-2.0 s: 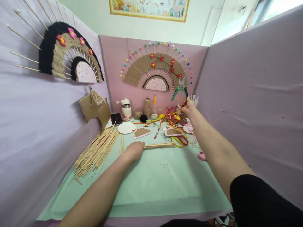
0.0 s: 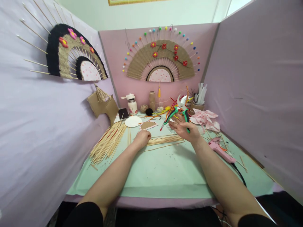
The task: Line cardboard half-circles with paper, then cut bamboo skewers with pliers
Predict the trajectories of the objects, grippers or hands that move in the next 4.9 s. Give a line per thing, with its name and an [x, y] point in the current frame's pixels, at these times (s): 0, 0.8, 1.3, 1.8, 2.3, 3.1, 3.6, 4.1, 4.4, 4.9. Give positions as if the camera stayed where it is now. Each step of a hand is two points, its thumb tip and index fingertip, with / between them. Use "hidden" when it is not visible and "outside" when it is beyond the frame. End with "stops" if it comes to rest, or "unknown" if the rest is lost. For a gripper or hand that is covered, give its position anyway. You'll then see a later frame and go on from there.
green-handled cutting pliers: [180, 110] [164, 120] [159, 124] [159, 125] [164, 128] [160, 131] [164, 129] [157, 135] [156, 136] [156, 137]
small bunch of bamboo skewers: hidden [147, 113] [148, 109] [151, 110] [151, 110] [149, 117] [154, 122] [146, 122] stops
left hand: [150, 137]/[151, 138] [133, 121]/[137, 118] [142, 123]/[145, 121] [147, 125]/[150, 123] [139, 122]/[142, 119] [139, 123]/[143, 119] [154, 131]/[160, 126] [147, 126]/[149, 122] [148, 125]/[150, 124] [148, 125]/[150, 125]
right hand: [180, 124]/[178, 114] [170, 137]/[163, 126] [165, 142]/[161, 133] [164, 140]/[152, 132] [161, 135]/[160, 126] [159, 139]/[158, 135] [162, 135]/[161, 130] [156, 144]/[155, 134] [156, 145]/[153, 134] [155, 147]/[153, 136]

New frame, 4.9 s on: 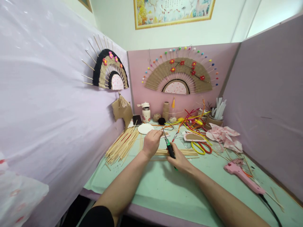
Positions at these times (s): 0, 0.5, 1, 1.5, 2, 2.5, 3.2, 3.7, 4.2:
green-handled cutting pliers: [169, 146] [169, 148] [169, 149] [170, 148] [170, 148] [171, 149] [177, 145] [192, 136] [198, 130]
left hand: [162, 134]/[164, 133] [163, 135]/[165, 135] [162, 137]/[160, 138] [160, 137]/[159, 138] [160, 138]/[163, 136] [162, 138]/[164, 137] [161, 140]/[161, 141] [167, 146]/[167, 148] [163, 137]/[165, 138]
right hand: [168, 157]/[166, 145] [168, 157]/[167, 153] [167, 156]/[167, 154] [168, 155]/[168, 153] [167, 155]/[168, 154] [168, 156]/[169, 154] [175, 148]/[175, 149] [186, 137]/[188, 137] [193, 135]/[190, 132]

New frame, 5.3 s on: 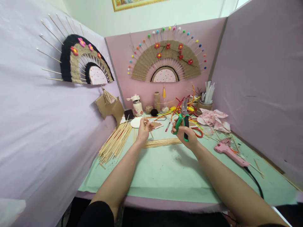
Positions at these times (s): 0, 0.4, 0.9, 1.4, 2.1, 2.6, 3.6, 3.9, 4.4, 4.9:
green-handled cutting pliers: [183, 119] [182, 120] [181, 120] [181, 119] [183, 119] [179, 120] [166, 134] stops
small bunch of bamboo skewers: [144, 120] [146, 116] [150, 114] [148, 113] [152, 113] [150, 114] [153, 122] [152, 126] stops
left hand: [150, 122]/[148, 121] [151, 127]/[151, 126] [152, 129]/[154, 129] [153, 128]/[153, 127] [153, 129]/[155, 129] [153, 129]/[154, 129] [148, 129]/[149, 126] [148, 130]/[150, 126] [145, 133]/[148, 128] [148, 131]/[148, 130]
right hand: [179, 127]/[178, 120] [178, 128]/[176, 121] [176, 129]/[175, 122] [177, 129]/[175, 121] [179, 127]/[177, 120] [176, 129]/[174, 123] [164, 142]/[163, 134] [164, 141]/[163, 137] [163, 142]/[162, 139] [164, 141]/[164, 140]

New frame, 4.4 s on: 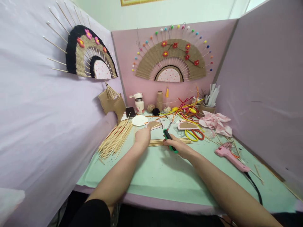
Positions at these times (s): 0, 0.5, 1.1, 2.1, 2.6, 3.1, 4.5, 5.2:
green-handled cutting pliers: [167, 135] [168, 135] [169, 135] [183, 125] [187, 123] [190, 120] [182, 122] [181, 123]
small bunch of bamboo skewers: [154, 126] [154, 126] [155, 126] [156, 127] [157, 122] [157, 117] [149, 112] [153, 115]
left hand: [147, 131]/[149, 127] [149, 130]/[150, 129] [150, 130]/[151, 129] [153, 132]/[155, 131] [156, 139]/[157, 140] [152, 128]/[154, 129] [154, 122]/[153, 122] [156, 127]/[157, 128]
right hand: [164, 142]/[163, 138] [165, 140]/[165, 140] [165, 141]/[166, 141] [177, 128]/[179, 129] [181, 126]/[183, 125] [184, 124]/[186, 122] [178, 128]/[178, 123] [177, 128]/[177, 123]

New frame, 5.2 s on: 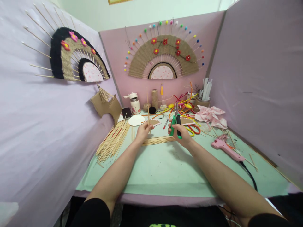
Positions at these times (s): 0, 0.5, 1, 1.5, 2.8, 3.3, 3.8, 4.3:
green-handled cutting pliers: [176, 120] [176, 119] [175, 120] [175, 120] [173, 121] [172, 122] stops
right hand: [172, 125]/[172, 120] [171, 126]/[171, 120] [171, 126]/[171, 121] [171, 126]/[171, 121] [169, 128]/[168, 122] [169, 128]/[168, 122] [168, 128]/[168, 123] [167, 130]/[167, 124]

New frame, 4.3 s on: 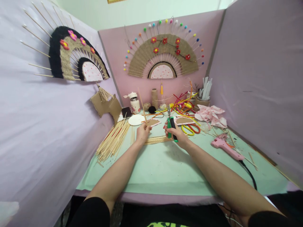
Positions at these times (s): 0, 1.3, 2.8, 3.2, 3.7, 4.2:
green-handled cutting pliers: [170, 122] [164, 130] [167, 130] [167, 132] [172, 127] [186, 117]
small bunch of bamboo skewers: [144, 111] [153, 113] [153, 119] [153, 122] [153, 123] [153, 128]
left hand: [150, 127]/[150, 122] [143, 125]/[145, 125] [148, 127]/[148, 123] [147, 127]/[148, 127] [147, 129]/[148, 127] [151, 131]/[151, 133]
right hand: [167, 129]/[167, 124] [161, 138]/[161, 130] [163, 135]/[165, 134] [163, 137]/[167, 137] [168, 129]/[170, 129] [180, 118]/[182, 119]

